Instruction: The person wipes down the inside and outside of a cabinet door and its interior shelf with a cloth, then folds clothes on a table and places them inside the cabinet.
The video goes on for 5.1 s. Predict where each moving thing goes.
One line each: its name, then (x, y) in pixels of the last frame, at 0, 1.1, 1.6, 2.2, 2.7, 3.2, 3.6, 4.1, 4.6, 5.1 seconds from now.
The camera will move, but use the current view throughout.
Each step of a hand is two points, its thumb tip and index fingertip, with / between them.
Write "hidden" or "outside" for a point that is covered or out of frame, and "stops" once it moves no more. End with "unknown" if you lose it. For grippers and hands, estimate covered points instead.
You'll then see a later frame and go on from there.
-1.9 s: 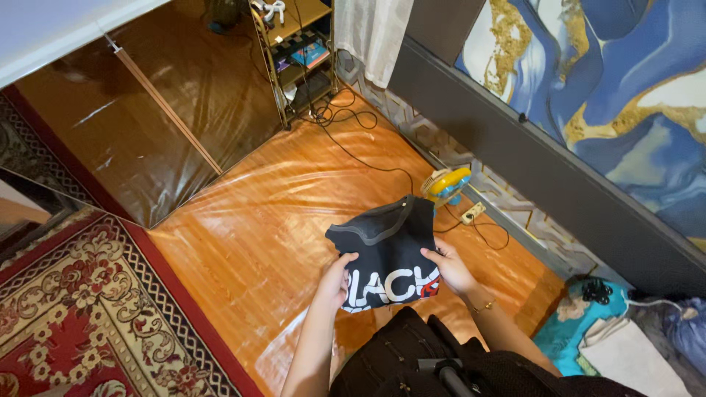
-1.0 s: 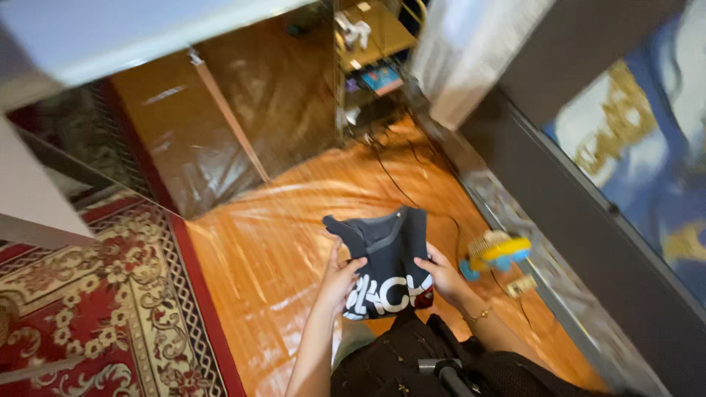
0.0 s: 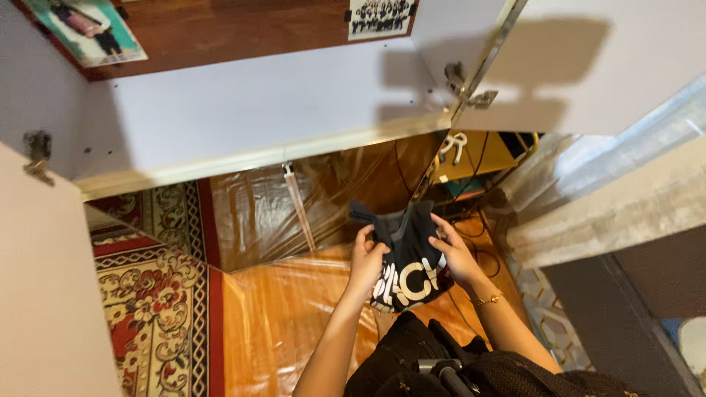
black T-shirt with white BLACK lettering: (404, 256) (390, 65) (393, 63) (387, 77) (387, 77) (387, 77) (387, 77) (387, 77) hidden hidden
left hand: (383, 247)/(376, 227) (384, 107)/(377, 86) (391, 102)/(381, 82) (376, 111)/(355, 94) (362, 154)/(337, 136) (348, 251)/(330, 242) (318, 300)/(289, 290) outside outside outside
right hand: (431, 240)/(428, 217) (383, 106)/(383, 85) (389, 97)/(388, 79) (404, 102)/(412, 84) (408, 151)/(420, 115) (377, 220)/(369, 212) (360, 265)/(349, 257) (321, 358)/(308, 357) outside outside

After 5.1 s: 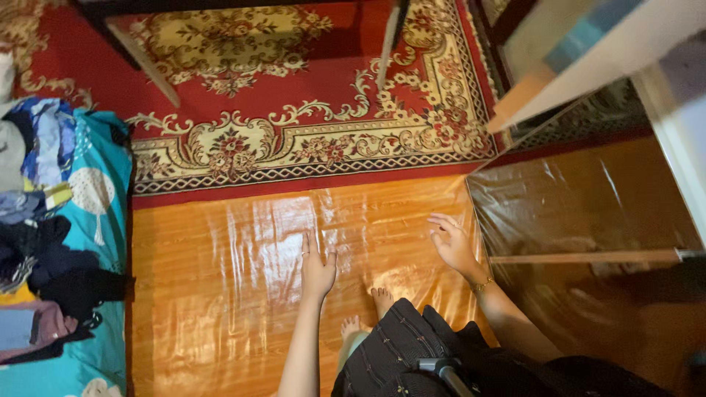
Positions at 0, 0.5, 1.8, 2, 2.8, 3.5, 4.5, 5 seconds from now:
left hand: (334, 249)/(309, 228) (298, 243)/(271, 228) (195, 133)/(196, 138) (166, 94)/(161, 88) outside outside outside outside
right hand: (432, 232)/(429, 220) (393, 205)/(388, 196) (248, 72)/(243, 71) (221, 50)/(218, 49) outside outside outside outside

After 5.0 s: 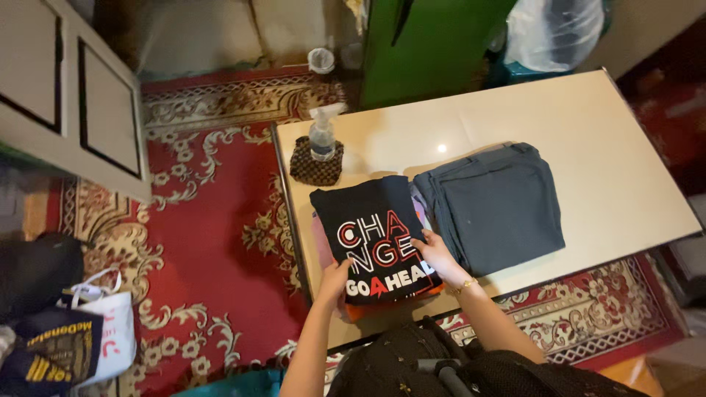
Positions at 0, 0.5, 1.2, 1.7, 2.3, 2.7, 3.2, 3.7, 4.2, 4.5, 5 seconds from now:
black CHANGE GO AHEAD T-shirt: (375, 240) (409, 244) (515, 325) outside outside outside outside outside outside outside outside
left hand: (351, 259)/(350, 265) (379, 238)/(380, 227) (521, 310)/(532, 284) outside outside outside outside outside outside outside outside
right hand: (412, 239)/(414, 230) (448, 245)/(440, 234) (581, 367)/(579, 346) outside outside outside outside outside outside outside outside

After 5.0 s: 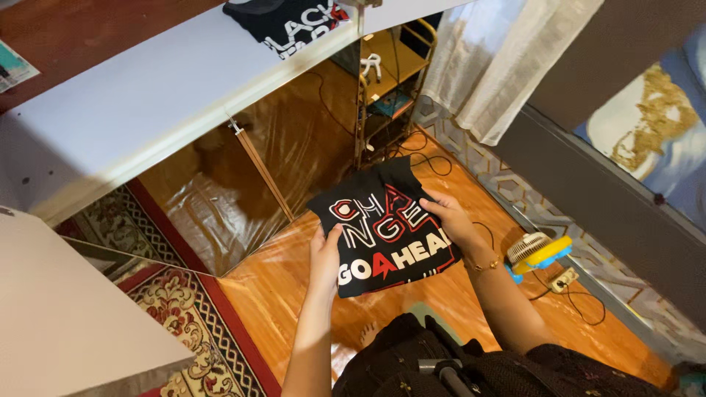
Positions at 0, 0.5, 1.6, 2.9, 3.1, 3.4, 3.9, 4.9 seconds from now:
black CHANGE GO AHEAD T-shirt: (385, 227) (377, 130) outside outside outside outside outside outside
left hand: (338, 225)/(343, 216) (343, 131)/(340, 123) outside outside outside outside outside (290, 37)/(261, 20)
right hand: (421, 202)/(410, 191) (404, 105)/(393, 101) outside outside outside outside outside (336, 13)/outside

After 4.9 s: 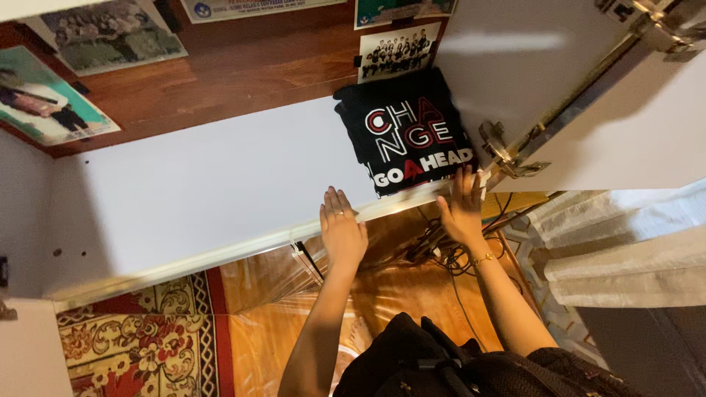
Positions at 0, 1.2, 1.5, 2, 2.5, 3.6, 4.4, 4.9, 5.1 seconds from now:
left hand: (364, 220)/(337, 191) outside outside outside outside outside outside outside outside
right hand: (439, 197)/(461, 169) (434, 362)/(405, 352) outside/(368, 391) outside outside outside outside outside outside

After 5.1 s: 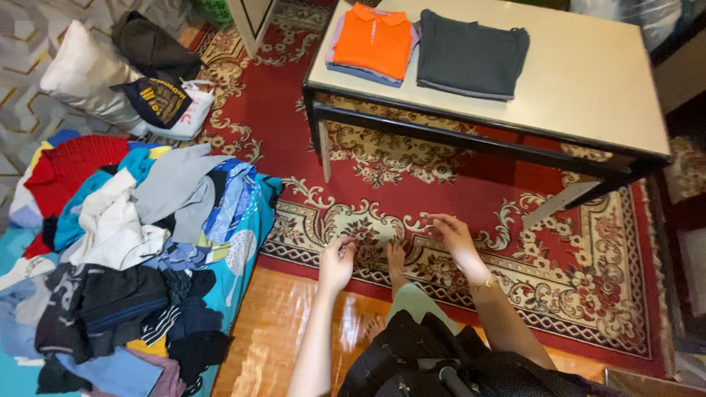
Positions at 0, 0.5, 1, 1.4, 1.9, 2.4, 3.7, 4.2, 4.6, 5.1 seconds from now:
orange polo shirt: (374, 43) (374, 43) (374, 43) (374, 43) (374, 43) (374, 43) (377, 40) (379, 43) (383, 34) (393, 13)
left hand: (352, 244)/(353, 240) (316, 177)/(317, 174) (327, 99)/(328, 96) (339, 60)/(340, 56) (357, 29)/(357, 25) (356, 32)/(351, 28) (356, 17)/(347, 24) (359, 36)/(354, 47) (367, 23)/(365, 39) outside
right hand: (436, 219)/(428, 216) (397, 151)/(390, 152) (398, 91)/(393, 94) (422, 55)/(408, 65) (411, 41)/(406, 47) (415, 38)/(413, 40) (409, 23)/(413, 28) (403, 25)/(404, 28) (403, 18)/(405, 22) (413, 8)/(415, 12)

